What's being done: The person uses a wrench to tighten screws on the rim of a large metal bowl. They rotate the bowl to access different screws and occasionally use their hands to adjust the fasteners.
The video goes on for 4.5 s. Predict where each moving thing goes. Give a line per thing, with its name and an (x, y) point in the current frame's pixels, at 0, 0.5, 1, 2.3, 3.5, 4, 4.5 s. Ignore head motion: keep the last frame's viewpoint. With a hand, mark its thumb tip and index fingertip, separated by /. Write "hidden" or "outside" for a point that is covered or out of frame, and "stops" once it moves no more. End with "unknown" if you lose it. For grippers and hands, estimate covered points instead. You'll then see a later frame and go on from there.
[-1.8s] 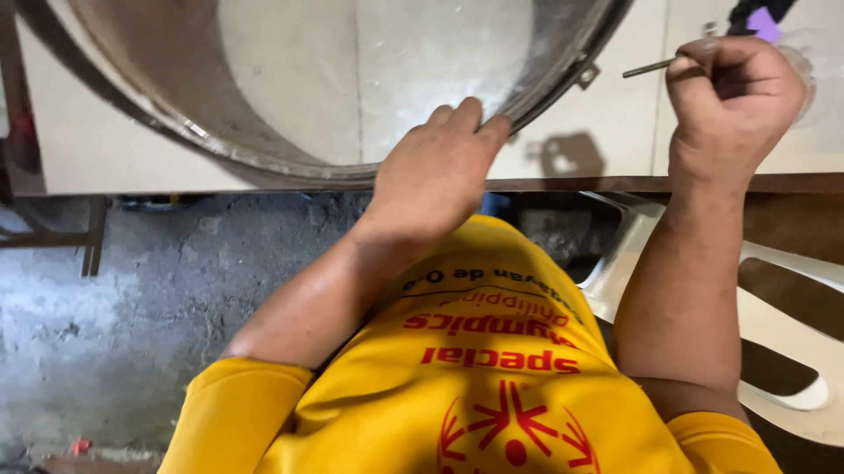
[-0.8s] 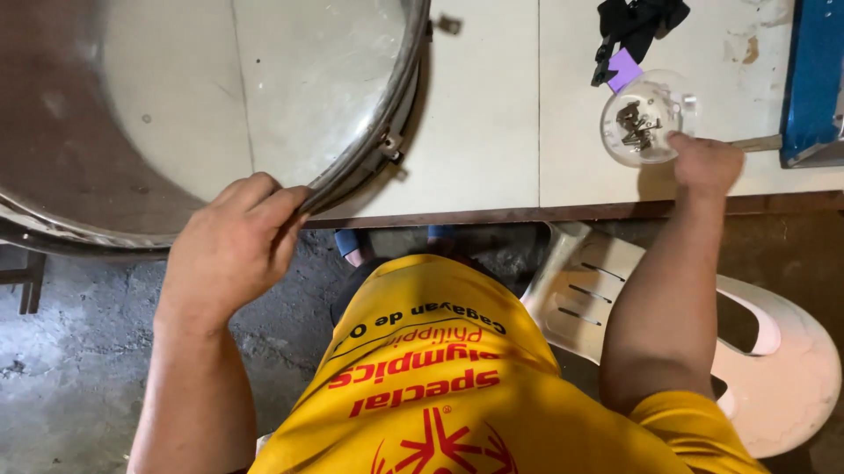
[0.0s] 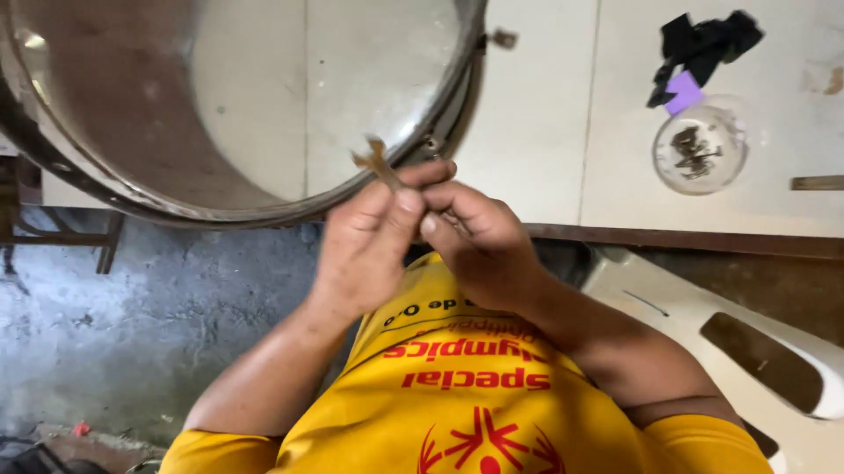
large metal bowl with dark rim: (244, 92) (244, 92) (234, 70) (226, 75) (235, 69) (228, 63) (226, 60)
small combination wrench: (392, 178) (320, 117) hidden (383, 135) (376, 91) (364, 135) (397, 24)
left hand: (412, 195)/(437, 165) (294, 126)/(302, 151) (325, 135)/(333, 152) (364, 185)/(380, 159) (386, 67)/(398, 113) (390, 145)/(372, 126) (429, 17)/(390, 55)
right hand: (424, 221)/(411, 208) (461, 163)/(465, 135) (437, 160)/(453, 137) (432, 151)/(443, 132) (456, 179)/(478, 191) (449, 167)/(442, 154) (428, 148)/(437, 138)

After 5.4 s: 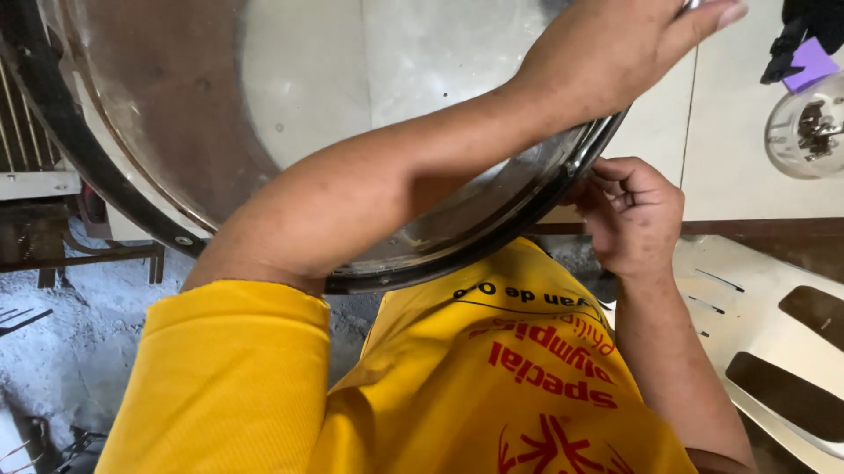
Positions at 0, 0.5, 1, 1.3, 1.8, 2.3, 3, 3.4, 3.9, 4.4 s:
large metal bowl with dark rim: (323, 105) (333, 108) (333, 111) (330, 117) (330, 111) (353, 60) (362, 52) (327, 102) (339, 135) (345, 134)
small combination wrench: (620, 99) (527, 161) (532, 195) (528, 214) (548, 212) (533, 228) (609, 73) (501, 181) (455, 185) (529, 196)
left hand: (741, 7)/(701, 12) (571, 175)/(591, 159) (533, 202)/(537, 187) (530, 225)/(504, 227) (541, 248)/(522, 240) (552, 232)/(511, 245) (691, 41)/(613, 29) (550, 105)/(514, 134) (490, 171)/(488, 179) (505, 257)/(489, 274)
right hand: (581, 192)/(597, 168) (570, 190)/(585, 170) (569, 188)/(590, 169) (568, 186)/(588, 169) (569, 180)/(587, 158) (565, 183)/(571, 164) (568, 188)/(571, 175) (566, 192)/(581, 179) (575, 183)/(591, 175) (578, 186)/(591, 180)

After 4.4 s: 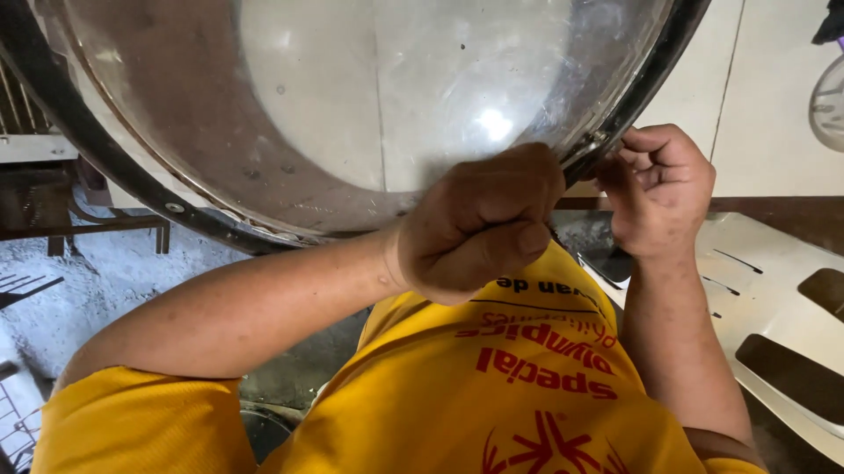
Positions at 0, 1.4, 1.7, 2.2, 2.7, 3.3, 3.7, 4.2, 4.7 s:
large metal bowl with dark rim: (350, 95) (343, 62) (348, 49) (338, 48) (337, 49) (336, 56) (334, 53) (330, 56) (348, 62)
small combination wrench: (570, 158) (631, 153) (633, 128) (636, 94) (559, 185) (571, 191) (572, 197) (613, 114) (616, 96)
metal screw with hex head: (595, 138) (610, 132) (610, 130) (609, 128) (605, 135) (606, 133) (614, 134) (595, 139) hidden
left hand: (539, 231)/(515, 251) (634, 229)/(590, 254) outside/(708, 161) outside (600, 217)/(541, 227) (602, 231)/(553, 236) (610, 224)/(555, 222) outside/(697, 19) (678, 99)/(613, 128)
right hand: (606, 155)/(621, 148) (610, 147)/(622, 131) (611, 149)/(631, 159) (604, 148)/(619, 140) (604, 148)/(619, 132) (610, 147)/(623, 127) (611, 145)/(622, 126) (599, 148)/(617, 139) (603, 154)/(618, 148)

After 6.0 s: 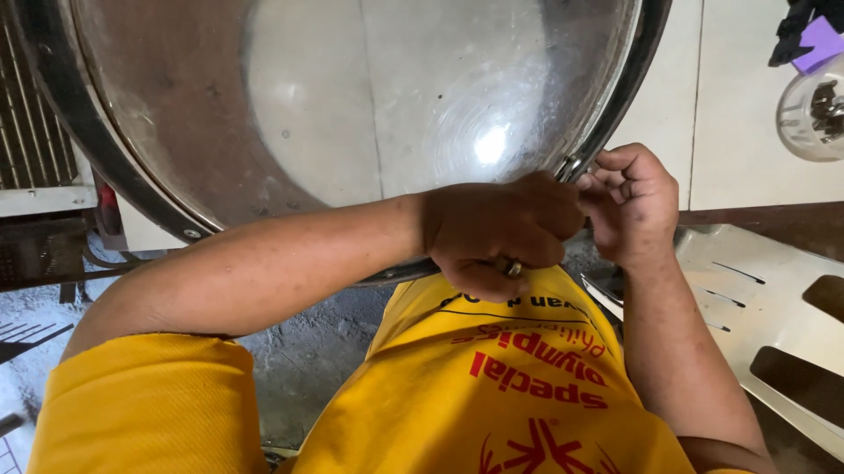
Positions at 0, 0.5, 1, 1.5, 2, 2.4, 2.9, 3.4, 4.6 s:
large metal bowl with dark rim: (340, 112) (340, 113) (340, 106) (335, 94) (334, 94) (334, 93) (335, 86) (336, 83) (340, 93)
small combination wrench: (541, 217) (598, 106) (593, 90) (560, 167) (560, 163) (561, 163) (558, 166) (565, 159) (554, 171)
left hand: (533, 290)/(514, 260) (665, 74)/(611, 111) (625, 66)/(599, 83) (572, 187)/(551, 178) (571, 189)/(554, 166) (575, 180)/(557, 174) (571, 178)/(564, 169) (555, 170)/(568, 161) (549, 173)/(566, 164)
right hand: (577, 197)/(601, 164) (580, 179)/(598, 167) (600, 167)/(603, 171) (576, 183)/(590, 174) (574, 182)/(589, 171) (573, 179)/(585, 162) stops

